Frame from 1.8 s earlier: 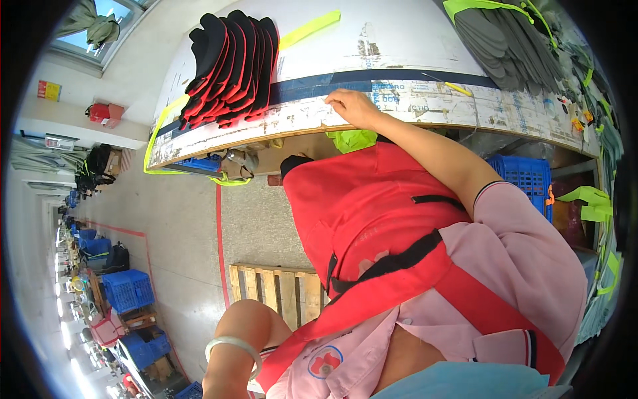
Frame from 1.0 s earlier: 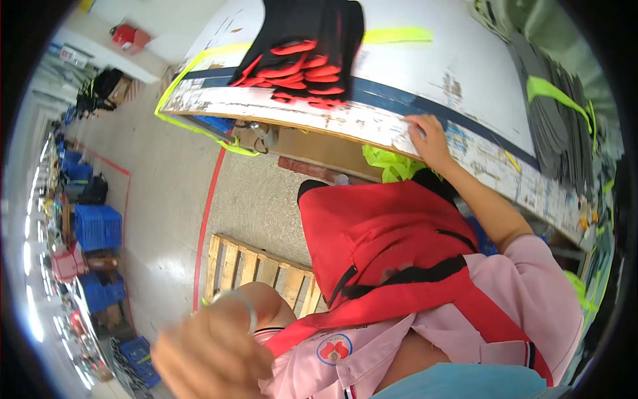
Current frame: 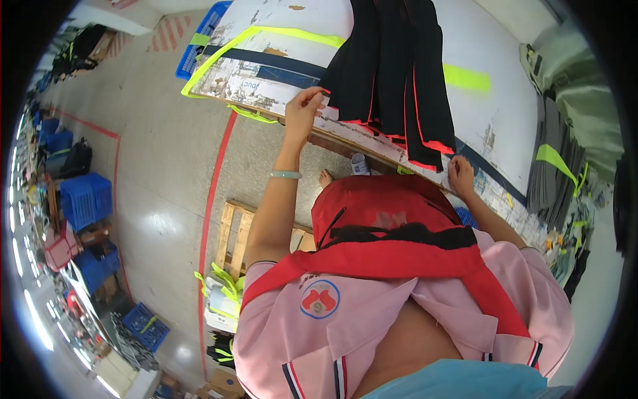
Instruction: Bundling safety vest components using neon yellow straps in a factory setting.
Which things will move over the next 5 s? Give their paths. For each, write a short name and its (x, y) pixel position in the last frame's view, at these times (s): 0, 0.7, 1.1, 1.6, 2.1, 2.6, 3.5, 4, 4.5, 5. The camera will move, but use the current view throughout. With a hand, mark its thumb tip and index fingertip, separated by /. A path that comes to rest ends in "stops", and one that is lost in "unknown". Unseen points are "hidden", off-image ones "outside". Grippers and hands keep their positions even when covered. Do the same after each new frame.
stack of black and red fabric pieces: (391, 65) (400, 64) (407, 60) (389, 60) (389, 60) (426, 73) (442, 66) (435, 67) (437, 72) (437, 72)
neon yellow strap: (294, 34) (294, 34) (294, 34) (286, 48) (296, 63) (312, 50) (407, 62) (377, 52) (440, 84) (447, 84)
left hand: (321, 95)/(322, 90) (382, 180)/(386, 175) (404, 160)/(411, 153) (305, 51)/(304, 56) (291, 38)/(300, 42) (288, 23)/(297, 26) (469, 101)/(477, 98) (472, 98)/(477, 95) (482, 80)/(471, 95) (480, 62)/(470, 74)
right hand: (451, 164)/(453, 164) (430, 189)/(424, 185) (426, 166)/(420, 162) (456, 75)/(455, 83) (467, 94)/(461, 90) (492, 135)/(490, 131) (475, 77)/(475, 71) (413, 45)/(413, 41) (536, 136)/(550, 140) (471, 86)/(480, 73)

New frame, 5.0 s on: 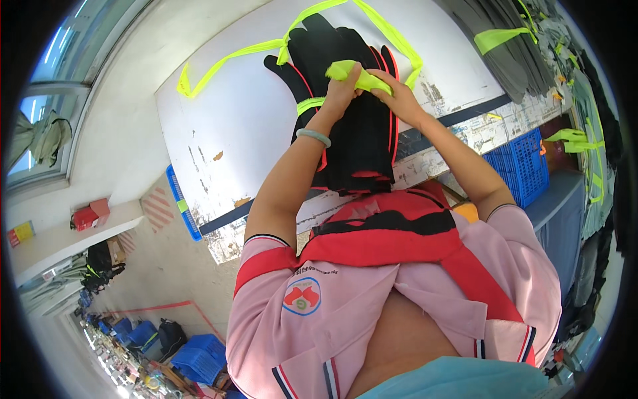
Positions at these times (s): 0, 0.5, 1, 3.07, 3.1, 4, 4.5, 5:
neon yellow strap: (364, 80) (355, 77) (357, 90) (366, 99) (367, 100) (354, 101) (318, 105) (351, 97)
left hand: (358, 64)/(363, 82) (348, 63)/(357, 78) (347, 63)/(346, 65) (346, 74)/(345, 80) (344, 75)/(341, 81) (343, 58)/(344, 70) (391, 72)/(392, 79) (348, 100)/(347, 98)
right hand: (373, 93)/(368, 72) (367, 81)/(363, 74) (355, 91)/(361, 87) (399, 97)/(402, 93) (400, 96)/(403, 90) (364, 87)/(366, 87) (361, 101)/(361, 99) (368, 58)/(360, 69)

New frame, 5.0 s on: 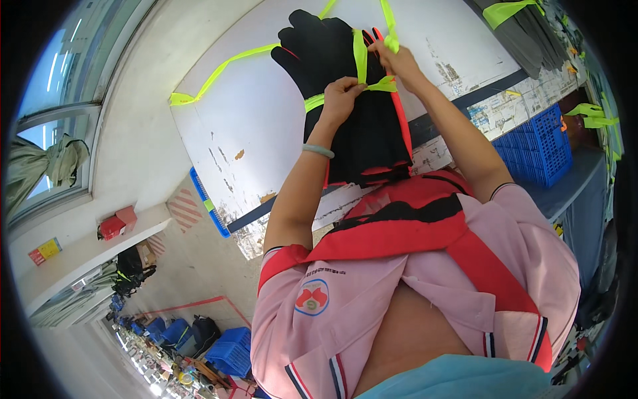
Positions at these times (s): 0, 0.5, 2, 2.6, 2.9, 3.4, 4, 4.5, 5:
left hand: (363, 88)/(363, 86) (362, 97)/(364, 100) (366, 82)/(368, 84) (364, 96)/(360, 69) (363, 90)/(367, 85) (361, 98)/(362, 83) (347, 106)/(350, 105) (361, 104)/(353, 109) (352, 108)/(342, 113)
right hand: (378, 44)/(372, 56) (393, 48)/(389, 59) (368, 90)/(367, 79) (368, 89)/(370, 93) (368, 90)/(370, 92) (364, 88)/(363, 91) (375, 84)/(381, 84) (383, 86)/(388, 86) (382, 91)/(386, 81)

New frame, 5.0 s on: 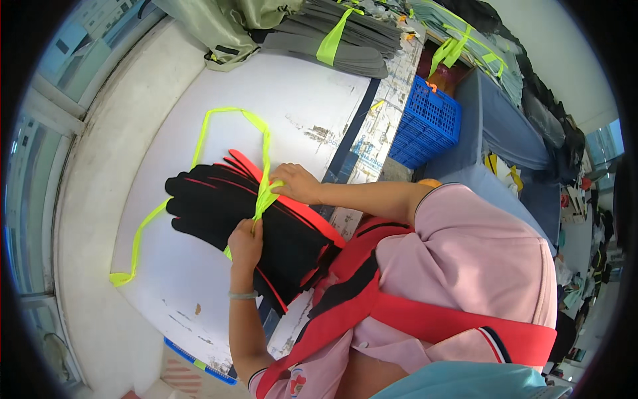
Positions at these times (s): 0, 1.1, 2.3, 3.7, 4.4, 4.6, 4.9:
neon yellow strap: (263, 202) (264, 190) (284, 165) (278, 194) (287, 194) (280, 191) (284, 187)
flat metal cutting blade: hidden (410, 33) (332, 121) (292, 184) (304, 187) (297, 189) hidden
left hand: (260, 222)/(255, 230) (256, 230)/(252, 232) (334, 120)/(336, 123) (297, 195)/(302, 186) (304, 196)/(311, 190) (305, 192)/(314, 189) (311, 190)/(318, 189)
right hand: (275, 191)/(273, 180) (410, 36)/(414, 36) (345, 108)/(342, 115) (291, 171)/(281, 177) (307, 174)/(301, 178) (308, 185)/(302, 185) (310, 187)/(306, 186)

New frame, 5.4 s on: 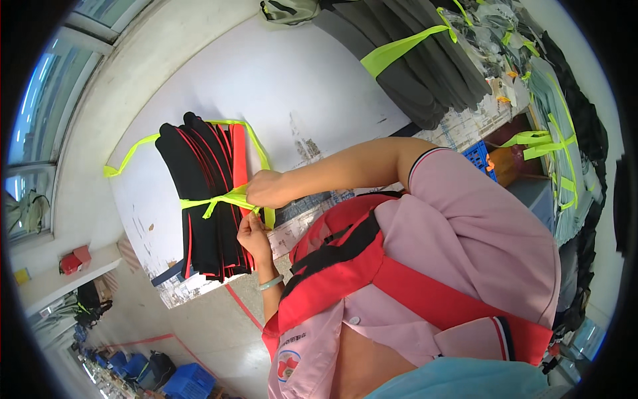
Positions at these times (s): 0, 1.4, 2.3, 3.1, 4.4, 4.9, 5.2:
long neon yellow strap offcut: hidden (273, 189) (288, 178) (307, 110) (408, 163) (378, 140) (387, 172)
flat metal cutting blade: hidden (273, 196) (487, 96) hidden hidden hidden hidden
left hand: (251, 213)/(260, 215) (278, 216)/(285, 218) (328, 201)/(327, 194) (373, 117)/(377, 111) (324, 160)/(323, 151) (341, 183)/(341, 177) (369, 173)/(361, 145)
right hand: (266, 202)/(265, 199) (285, 191)/(285, 186) (487, 104)/(486, 101) (407, 111)/(399, 88) (510, 91)/(506, 81) (386, 144)/(387, 139) (376, 178)/(374, 168)

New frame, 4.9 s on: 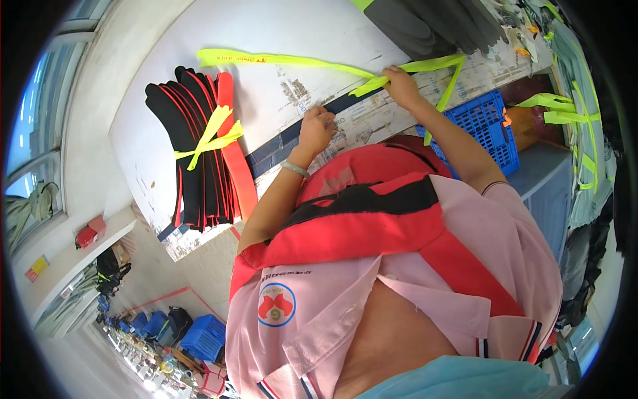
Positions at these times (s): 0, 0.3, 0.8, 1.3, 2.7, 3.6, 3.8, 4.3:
long neon yellow strap offcut: (374, 80) (370, 109) (343, 124) (278, 104) (345, 115) (369, 110) (422, 158) hidden
yellow-handled awl: hidden hidden hidden (391, 104) (505, 66) hidden hidden hidden
left hand: (332, 125)/(332, 119) (352, 112)/(339, 80) (354, 131)/(353, 97) (270, 117)/(268, 106) (326, 101)/(334, 99) (372, 126)/(372, 115) (328, 136)/(329, 114) (332, 139)/(339, 115)
right hand: (382, 84)/(383, 78) (356, 116)/(355, 105) (346, 141)/(340, 130) (392, 111)/(394, 103) (335, 79)/(333, 89) (378, 128)/(377, 121) (423, 162)/(422, 166) (375, 116)/(377, 109)

